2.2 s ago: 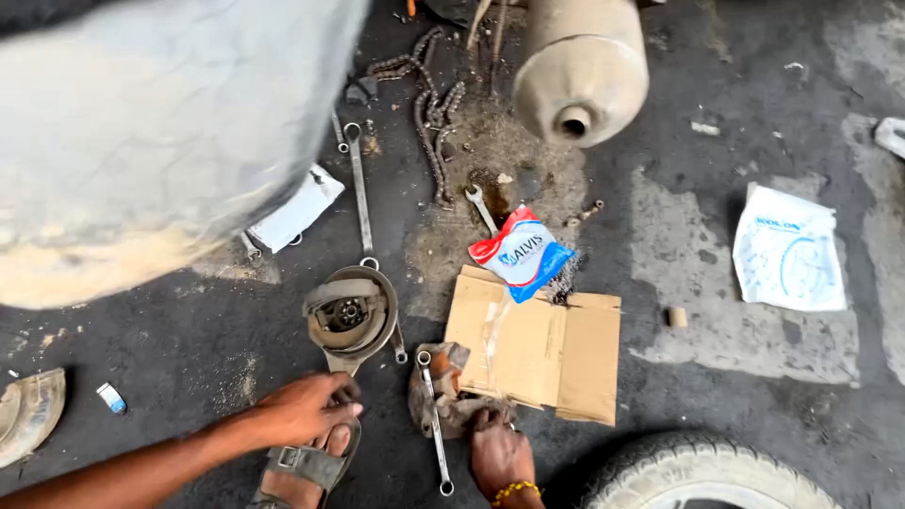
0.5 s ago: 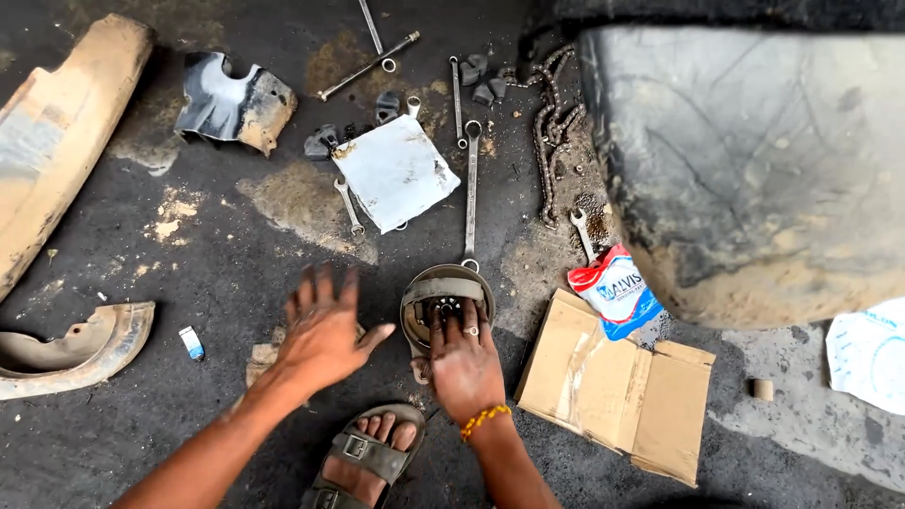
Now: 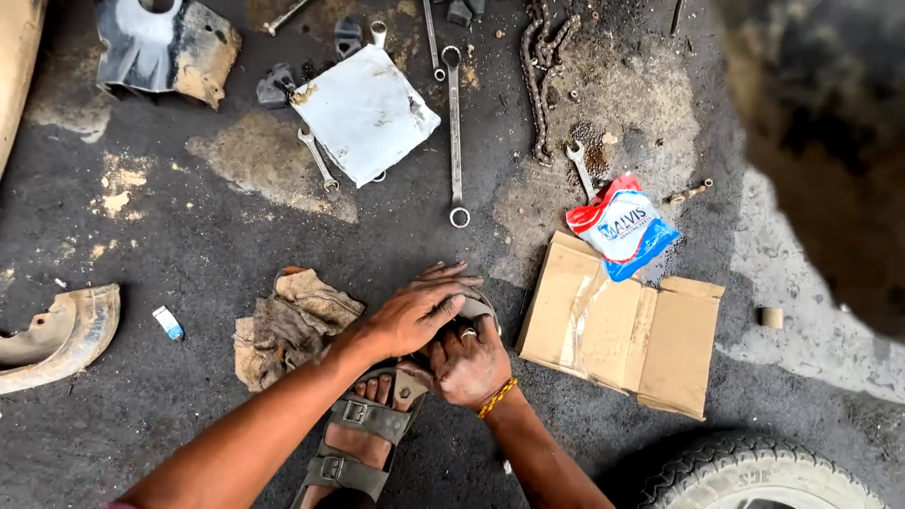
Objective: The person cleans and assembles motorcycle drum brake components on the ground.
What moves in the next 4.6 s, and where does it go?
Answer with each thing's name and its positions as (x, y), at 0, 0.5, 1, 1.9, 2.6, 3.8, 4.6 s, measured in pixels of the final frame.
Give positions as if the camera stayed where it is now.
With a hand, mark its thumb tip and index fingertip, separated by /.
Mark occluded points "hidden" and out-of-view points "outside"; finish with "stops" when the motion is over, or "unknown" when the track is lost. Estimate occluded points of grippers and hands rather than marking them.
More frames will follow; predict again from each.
round brake backing plate: (460, 325) (460, 348) (463, 355) (463, 427) (510, 394) stops
old curved brake shoe: (474, 307) (448, 389) (466, 388) (461, 398) (503, 396) (503, 408) (505, 405)
old curved brake shoe: hidden hidden hidden (432, 381) (467, 398) (456, 422) (462, 435)
left hand: (464, 305)/(477, 297) (429, 427)/(449, 339) (437, 412)/(430, 376) (437, 438)/(451, 399) (489, 464)/(476, 412) (482, 375)/(486, 374) (493, 376)/(508, 390)
right hand: (405, 369)/(436, 342) (509, 382)/(523, 397) (508, 386)/(526, 375) (502, 392)/(490, 381) (484, 409)/(490, 370) (540, 380)/(522, 390) (507, 397)/(521, 381)

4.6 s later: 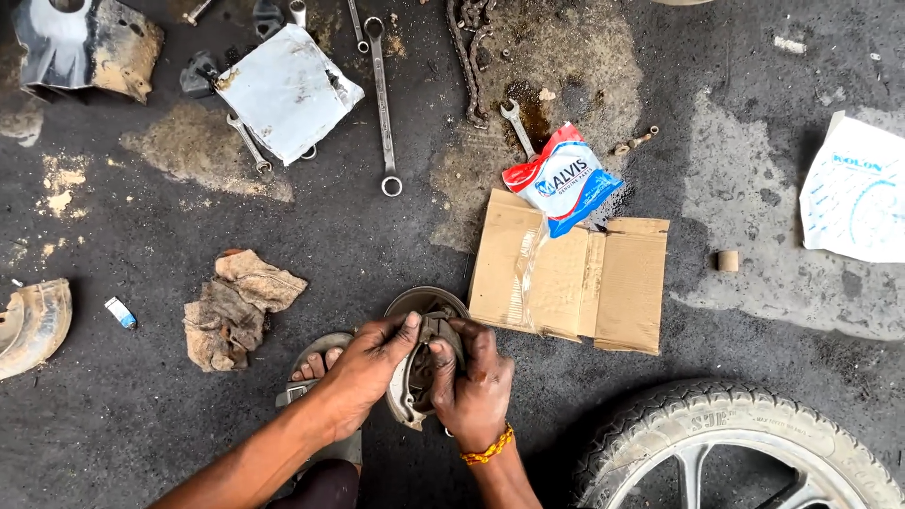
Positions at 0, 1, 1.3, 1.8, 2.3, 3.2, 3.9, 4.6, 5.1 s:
old curved brake shoe: (447, 351) (449, 376) (444, 370) (463, 355) (428, 346) (446, 366) (418, 359) (630, 180) (630, 180)
old curved brake shoe: (402, 382) (406, 379) (406, 364) (388, 339) (396, 341) (403, 368) (412, 403) (401, 327) (398, 330)
left hand: (419, 320)/(445, 335) (437, 354)/(430, 325) (437, 351)/(421, 320) (406, 321)/(403, 307) (427, 384)/(405, 340) (421, 388)/(411, 376) (424, 410)/(423, 387) (423, 383)/(417, 363) (417, 378)/(402, 303)
right hand: (436, 341)/(453, 324) (459, 335)/(452, 321) (447, 338)/(451, 320) (479, 325)/(481, 312) (417, 361)/(437, 332) (432, 335)/(445, 322) (432, 373)/(423, 348) (425, 372)/(429, 360) (426, 362)/(421, 358)

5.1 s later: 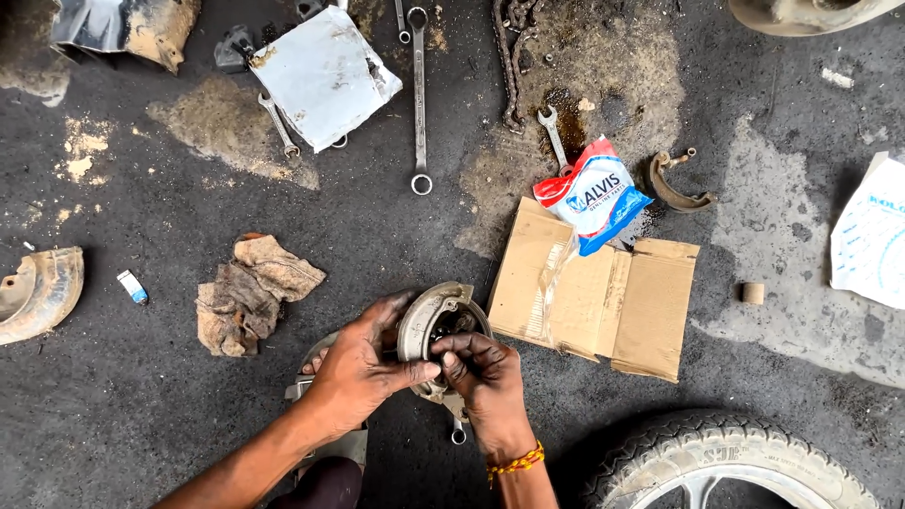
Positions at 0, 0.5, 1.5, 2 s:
old curved brake shoe: (417, 322) (402, 336) (397, 348) (397, 354)
left hand: (433, 373)/(422, 296) (416, 350)/(415, 311) (398, 328)/(410, 317) (393, 335)/(407, 327)
right hand: (440, 357)/(434, 352) (425, 381)/(422, 369) (415, 391)/(409, 374) (434, 351)/(427, 348)

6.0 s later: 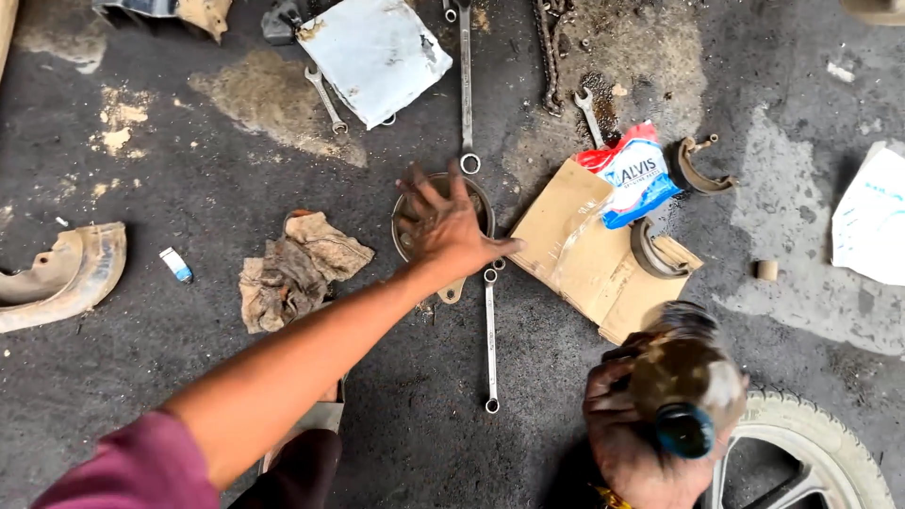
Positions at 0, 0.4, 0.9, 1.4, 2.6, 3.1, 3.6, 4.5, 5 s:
round brake backing plate: (443, 226) (443, 234) (469, 317) (472, 363) (486, 364) (490, 361) (488, 359) (431, 324) (448, 332)
plastic bottle of dark oil: hidden (734, 398) (791, 402) (774, 415) (749, 393) (734, 391) (717, 375) (700, 430) (714, 441)
left hand: (524, 251)/(456, 155) (491, 272)/(453, 179) (470, 379)/(473, 249) (469, 436)/(485, 295) (486, 444)/(473, 288) (491, 444)/(470, 289) (487, 444)/(466, 289) (450, 357)/(435, 286) (453, 374)/(445, 284)

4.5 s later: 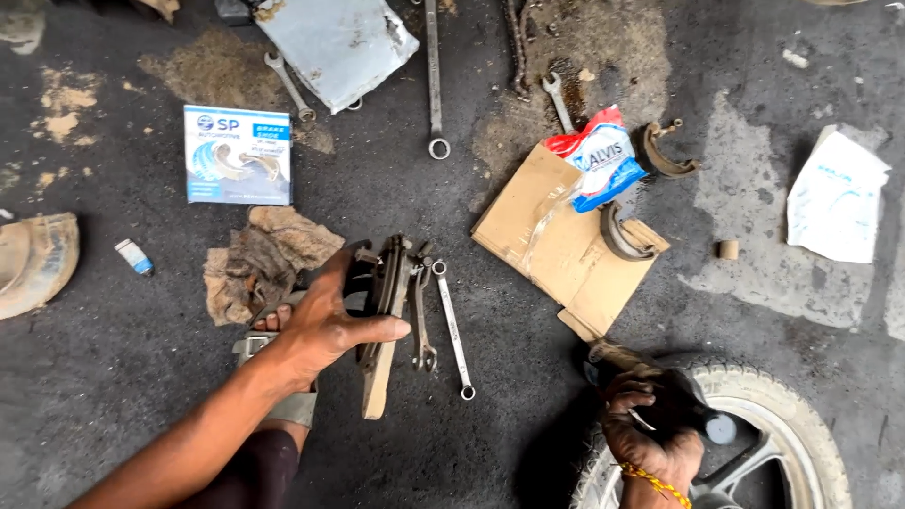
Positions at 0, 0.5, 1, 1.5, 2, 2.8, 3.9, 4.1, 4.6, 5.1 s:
round brake backing plate: (385, 304) (401, 310) (401, 330) (389, 332) (394, 346) (391, 352) (356, 333) (356, 337) (309, 390) (309, 390)
plastic bottle of dark oil: (658, 392) (599, 375) stops
blue and white SP Automotive box: (238, 154) (238, 154) (238, 154) (238, 154) (238, 154) (238, 154) (203, 162) (254, 173) (307, 308) (344, 336)
left hand: (404, 334)/(390, 266) (404, 351)/(399, 263) (406, 397)/(395, 268) (396, 408)/(386, 267) (393, 425)/(391, 272) (395, 432)/(381, 278) (204, 234)/(226, 116) (261, 245)/(241, 130) (290, 272)/(328, 251) (322, 342)/(348, 249)
right hand: (672, 381)/(654, 376) (503, 352)/(473, 350) (475, 341)/(459, 380) (434, 387)/(430, 408) (426, 416)/(420, 419) (411, 417)/(417, 422) (396, 361)/(418, 344) (380, 350)/(399, 327) (389, 342)/(408, 303) (435, 324)/(434, 289)

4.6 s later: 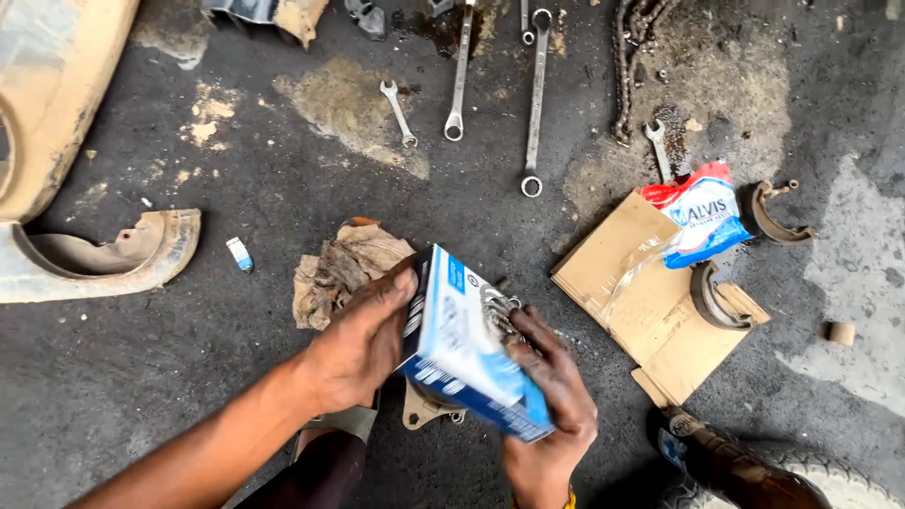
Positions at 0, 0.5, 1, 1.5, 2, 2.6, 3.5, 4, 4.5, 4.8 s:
blue and white SP Automotive box: (474, 344) (505, 375) (504, 376) (507, 380) (510, 381) (506, 383) (502, 377) (559, 421) hidden hidden
new silver brake shoes in plastic wrap: hidden hidden hidden hidden hidden hidden hidden (386, 357) (455, 385) (457, 380)
left hand: (416, 285)/(444, 267) (444, 361)/(471, 272) (460, 368)/(478, 286) (470, 402)/(480, 296) (465, 389)/(477, 299) (463, 377)/(469, 302) (423, 324)/(438, 327) (379, 306)/(402, 307) (437, 388)/(457, 316) (434, 394)/(461, 317)
right hand: (495, 369)/(520, 334) (539, 358)/(538, 320) (529, 356)/(523, 325) (526, 355)/(517, 326) (523, 354)/(512, 327) (522, 356)/(517, 332) (503, 432)/(575, 317) (650, 444)/(564, 378) (485, 407)/(495, 368) (473, 389)/(469, 374)

